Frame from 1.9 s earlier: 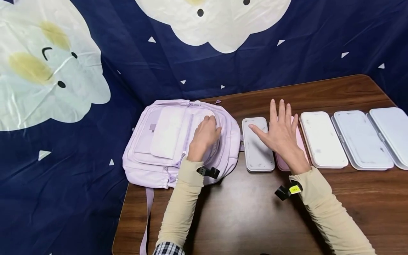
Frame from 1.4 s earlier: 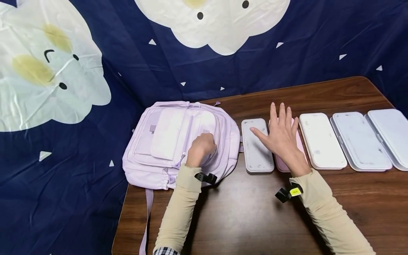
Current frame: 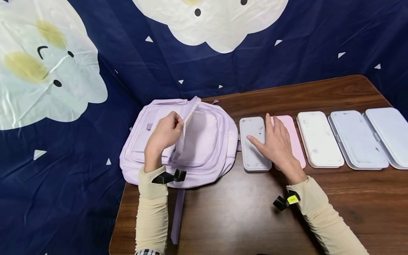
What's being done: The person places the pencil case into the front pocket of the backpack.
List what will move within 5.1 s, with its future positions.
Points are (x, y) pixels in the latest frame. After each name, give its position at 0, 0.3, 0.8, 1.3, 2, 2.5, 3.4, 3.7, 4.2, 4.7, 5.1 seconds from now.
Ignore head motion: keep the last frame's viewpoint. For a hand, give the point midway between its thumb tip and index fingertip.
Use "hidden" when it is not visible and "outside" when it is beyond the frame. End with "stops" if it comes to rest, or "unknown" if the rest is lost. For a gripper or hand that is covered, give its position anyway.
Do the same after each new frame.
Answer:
small gray pencil case: (255, 144) (255, 144) (255, 144) (255, 144) (254, 144) (254, 144) (254, 137) (254, 133) (251, 127) (240, 125) (234, 125)
left hand: (174, 123) (166, 118) (160, 116) (157, 116) (156, 116) (154, 117) stops
right hand: (254, 125) (254, 130) (250, 138) (249, 147) (247, 157) (246, 157) (255, 149) (257, 145) (256, 138) (246, 136) (240, 134)

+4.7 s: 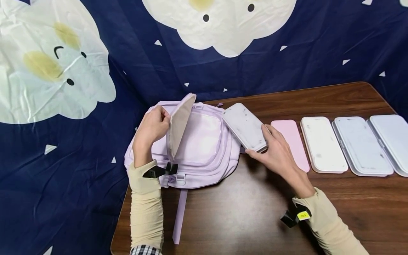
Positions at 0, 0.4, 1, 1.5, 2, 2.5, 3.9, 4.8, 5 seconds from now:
small gray pencil case: (245, 127) (238, 127) (229, 128) (219, 134) (214, 135) (215, 130) (202, 127) (193, 125) (192, 125)
right hand: (250, 138) (244, 136) (234, 137) (225, 141) (220, 140) (224, 130) (211, 129) (203, 129) (201, 129)

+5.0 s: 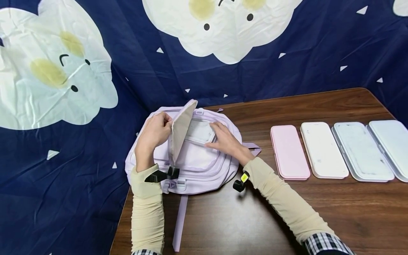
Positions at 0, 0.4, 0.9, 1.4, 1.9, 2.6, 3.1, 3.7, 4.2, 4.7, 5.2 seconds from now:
right hand: (202, 134) (200, 133) (204, 130) (202, 130) (199, 132) (198, 132) (197, 134) (198, 132) (203, 129) (209, 128) (219, 128)

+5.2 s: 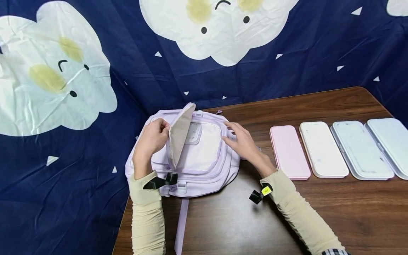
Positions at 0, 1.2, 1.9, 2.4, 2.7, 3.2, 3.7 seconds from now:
right hand: (218, 130) (239, 139) (250, 139) (259, 142) (263, 144) (269, 148) (275, 152)

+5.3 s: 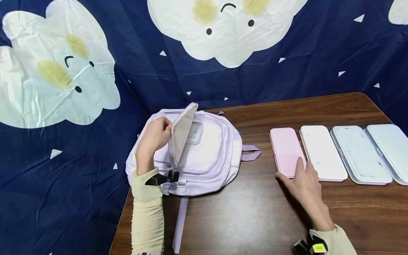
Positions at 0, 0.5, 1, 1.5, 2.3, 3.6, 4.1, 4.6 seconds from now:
pink pencil case: (288, 152) (285, 149) (277, 142) (269, 138) (249, 137) (217, 156) (211, 164) (208, 162)
right hand: (286, 167) (287, 163) (282, 157) (276, 153) (260, 152) (229, 166) (222, 171) (217, 166)

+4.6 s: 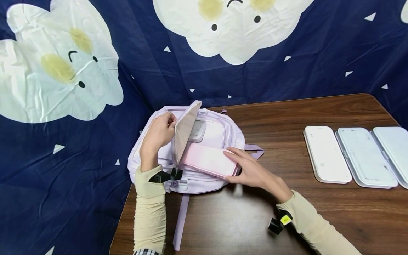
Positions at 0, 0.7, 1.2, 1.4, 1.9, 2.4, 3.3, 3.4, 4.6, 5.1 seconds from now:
pink pencil case: (210, 161) (204, 154) (196, 152) (193, 152) (190, 151) (188, 151) stops
right hand: (220, 165) (215, 159) (206, 158) (202, 157) (196, 155) (191, 154) (198, 155) (198, 155) (201, 146) (216, 140)

